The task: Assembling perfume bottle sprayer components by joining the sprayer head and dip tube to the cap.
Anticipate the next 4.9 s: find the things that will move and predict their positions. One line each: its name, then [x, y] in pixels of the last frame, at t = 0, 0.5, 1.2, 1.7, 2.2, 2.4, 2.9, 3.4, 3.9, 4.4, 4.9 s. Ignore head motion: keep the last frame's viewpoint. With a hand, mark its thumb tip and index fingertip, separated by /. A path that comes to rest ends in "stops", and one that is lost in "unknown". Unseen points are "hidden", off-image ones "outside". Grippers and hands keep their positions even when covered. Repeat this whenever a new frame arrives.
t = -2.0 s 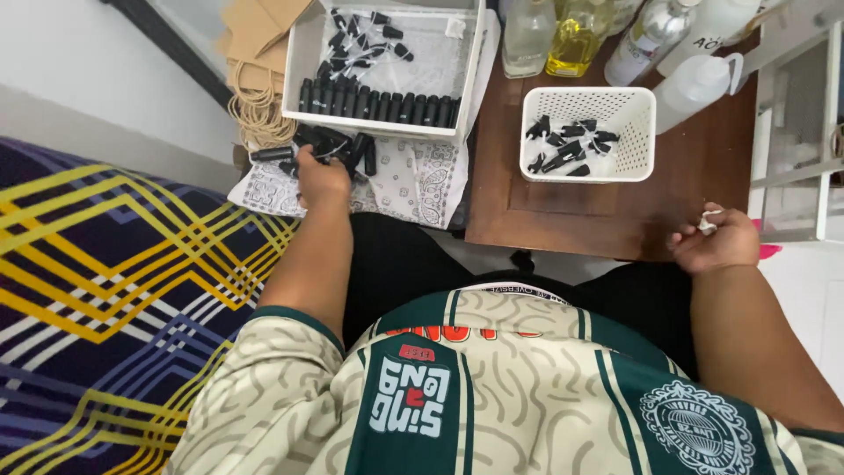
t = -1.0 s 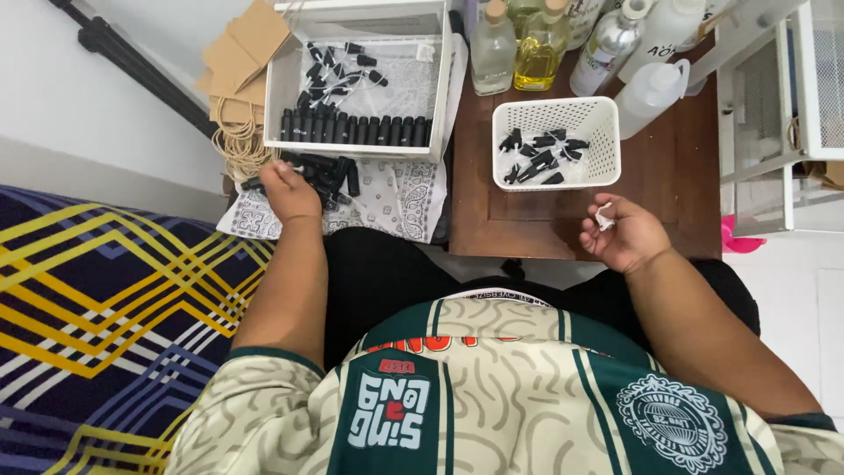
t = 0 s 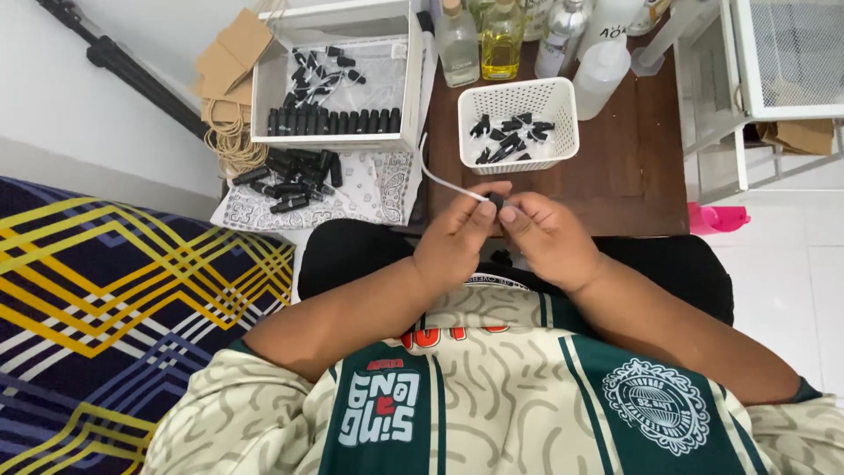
black sprayer head with dip tube: [493, 202] [486, 221] [501, 236] [499, 241] [468, 233] [479, 235] [472, 224] [474, 231] [467, 227] [466, 224] [464, 220]
small clear plastic cap: [504, 206] [494, 226] [512, 242] [511, 246] [524, 217] [500, 230] [493, 221] [498, 226] [489, 222] [495, 222] [493, 213]
small white tissue: [529, 215] [506, 240] [524, 245] [521, 250] [539, 226] [521, 239] [521, 223] [516, 224] [510, 225] [515, 221] [514, 212]
left hand: [488, 206]/[501, 188] [470, 205]/[489, 205] [500, 215]/[506, 223] [502, 221]/[503, 243] [469, 210]/[480, 219] [491, 220]/[495, 221] [493, 217]/[496, 209] [500, 228]/[495, 222] [494, 221]/[498, 206] [500, 224]/[501, 209] [498, 219]/[495, 198]
right hand: [501, 208]/[495, 219] [485, 230]/[507, 232] [495, 238]/[519, 249] [481, 250]/[513, 254] [503, 229]/[511, 212] [488, 237]/[488, 200] [516, 225]/[518, 214] [505, 227]/[498, 228] [499, 232]/[505, 225] [509, 231]/[510, 202] [507, 217]/[512, 202]

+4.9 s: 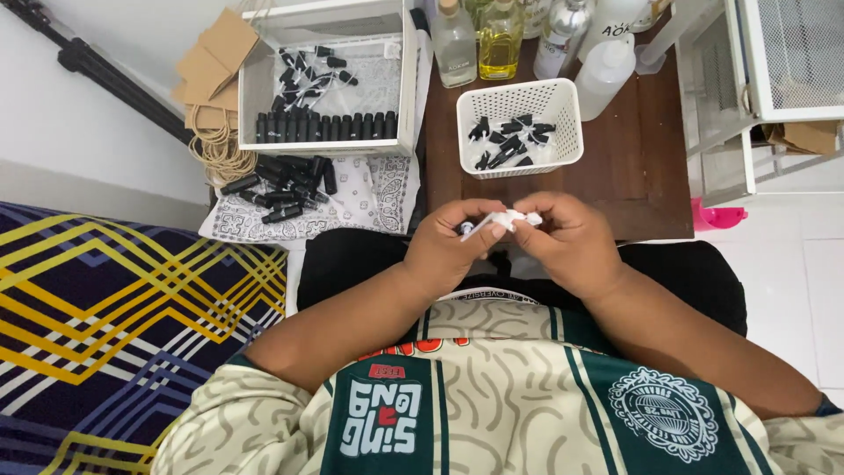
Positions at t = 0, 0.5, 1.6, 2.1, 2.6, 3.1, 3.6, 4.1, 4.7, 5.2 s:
small clear plastic cap: [497, 220] [501, 214] [504, 222] [507, 216] [507, 226] [508, 222] [509, 211] [500, 216] [510, 224] [514, 228]
left hand: [503, 227]/[499, 204] [493, 210]/[494, 203] [499, 227]/[493, 211] [500, 218]/[498, 199] [503, 227]/[504, 207] [493, 215]/[495, 215] [494, 217]/[492, 200] [496, 224]/[497, 204] [500, 223]/[501, 211] [515, 243]/[512, 216]
right hand: [512, 224]/[517, 208] [515, 226]/[516, 212] [522, 227]/[525, 216] [527, 224]/[531, 212] [523, 228]/[522, 227] [524, 230]/[529, 222] [528, 218]/[530, 211] [512, 231]/[511, 206] [521, 234]/[525, 222] [528, 235]/[533, 224]

